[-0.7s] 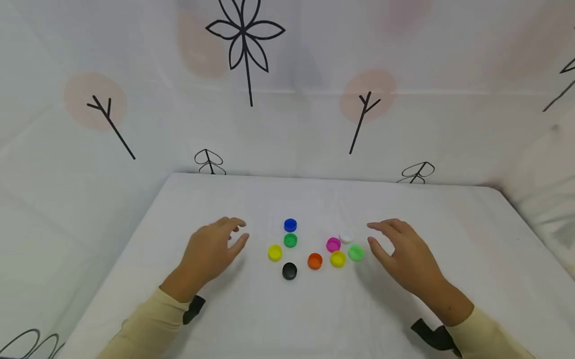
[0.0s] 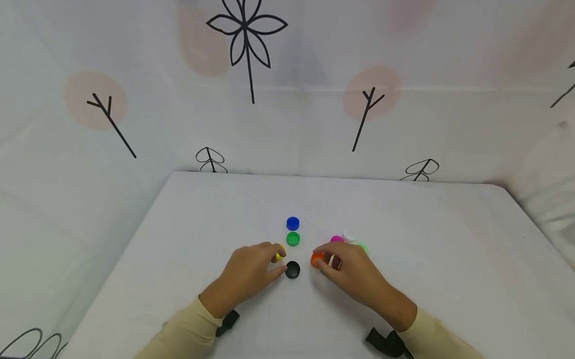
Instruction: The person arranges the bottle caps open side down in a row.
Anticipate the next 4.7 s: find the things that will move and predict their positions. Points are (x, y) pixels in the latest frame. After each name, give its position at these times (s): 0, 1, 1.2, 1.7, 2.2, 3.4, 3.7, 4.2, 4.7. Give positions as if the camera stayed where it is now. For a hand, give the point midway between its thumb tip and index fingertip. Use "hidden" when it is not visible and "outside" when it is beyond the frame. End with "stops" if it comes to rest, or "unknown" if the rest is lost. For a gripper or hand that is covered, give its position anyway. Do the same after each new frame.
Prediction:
left hand: (293, 265) (292, 272) (292, 273) (294, 275) (295, 277) (297, 274) (299, 271) (300, 267) (300, 263)
right hand: (323, 262) (304, 274) (305, 274) (304, 276) (303, 278) (304, 275) (304, 273) (304, 268) (305, 261)

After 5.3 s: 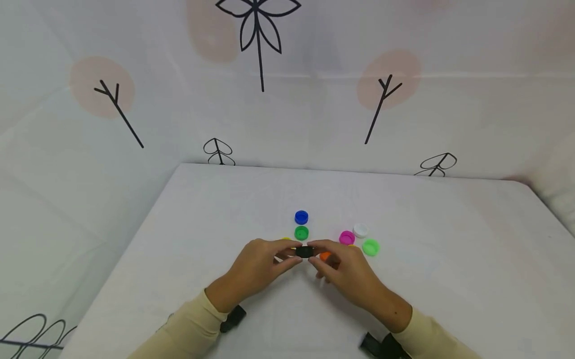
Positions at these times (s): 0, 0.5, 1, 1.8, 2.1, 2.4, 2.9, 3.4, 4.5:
black bottle cap: (305, 251) (306, 250) (306, 250) (303, 255) (291, 265) (276, 269) (267, 271) stops
left hand: (309, 254) (311, 253) (311, 252) (310, 261) (296, 270) (281, 275) (272, 275) (270, 276) (291, 250)
right hand: (316, 256) (318, 253) (318, 252) (313, 260) (299, 270) (286, 274) (278, 275) (277, 276) (294, 254)

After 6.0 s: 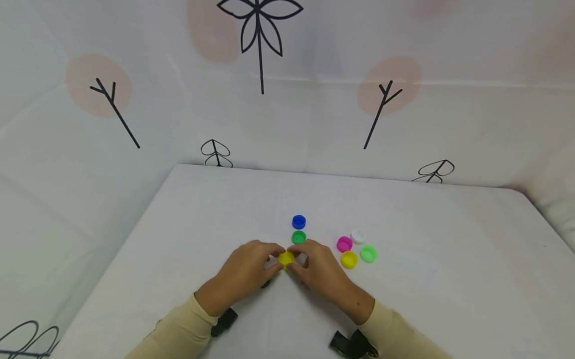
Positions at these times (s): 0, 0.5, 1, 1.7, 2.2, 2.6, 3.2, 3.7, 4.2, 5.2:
yellow bottle cap: (286, 258) (285, 249) (285, 245) (286, 241) (287, 241) (285, 245) (283, 260) (282, 272) (282, 277) (281, 278)
left hand: (291, 261) (291, 253) (290, 250) (293, 244) (293, 244) (291, 249) (288, 264) (287, 276) (286, 281) (285, 283)
right hand: (295, 261) (292, 253) (295, 247) (296, 244) (297, 242) (294, 249) (293, 265) (292, 276) (291, 282) unknown

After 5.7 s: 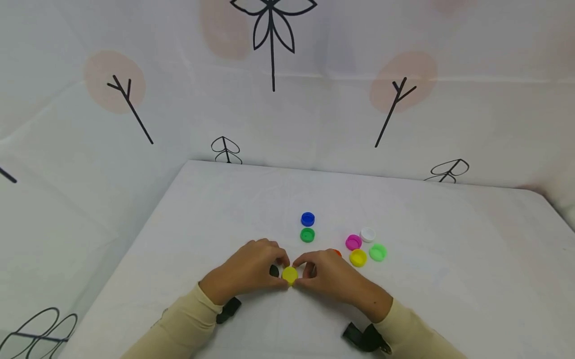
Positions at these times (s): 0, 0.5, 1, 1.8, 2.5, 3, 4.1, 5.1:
left hand: (296, 278) (298, 258) (311, 250) (313, 250) (312, 250) (310, 242) (311, 236) (312, 242)
right hand: (301, 278) (313, 249) (316, 243) (316, 249) (316, 250) (313, 242) (318, 231) (317, 241)

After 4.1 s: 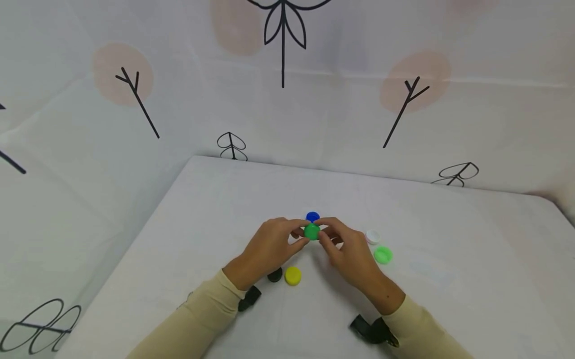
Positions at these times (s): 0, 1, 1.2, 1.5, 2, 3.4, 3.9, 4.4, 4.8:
dark green bottle cap: (312, 231) (314, 237) (315, 243) (314, 255) (313, 269) (313, 280) stops
left hand: (318, 235) (319, 241) (319, 247) (319, 260) (317, 273) (317, 282) (317, 282) (318, 276) (313, 262)
right hand: (324, 231) (324, 241) (325, 248) (324, 263) (323, 275) (322, 285) (322, 286) (323, 286) (323, 282)

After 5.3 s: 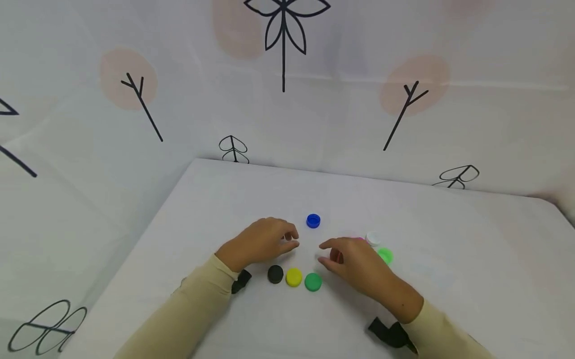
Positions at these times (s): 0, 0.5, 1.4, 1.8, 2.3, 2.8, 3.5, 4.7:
blue bottle cap: (313, 220) (313, 220) (313, 221) (315, 221) (317, 216) (318, 212) (318, 208) (328, 210)
left hand: (306, 245) (313, 223) (318, 222) (320, 224) (322, 219) (322, 216) (324, 211) (335, 215)
right hand: (328, 257) (327, 227) (324, 224) (325, 225) (326, 221) (327, 216) (330, 208) (338, 216)

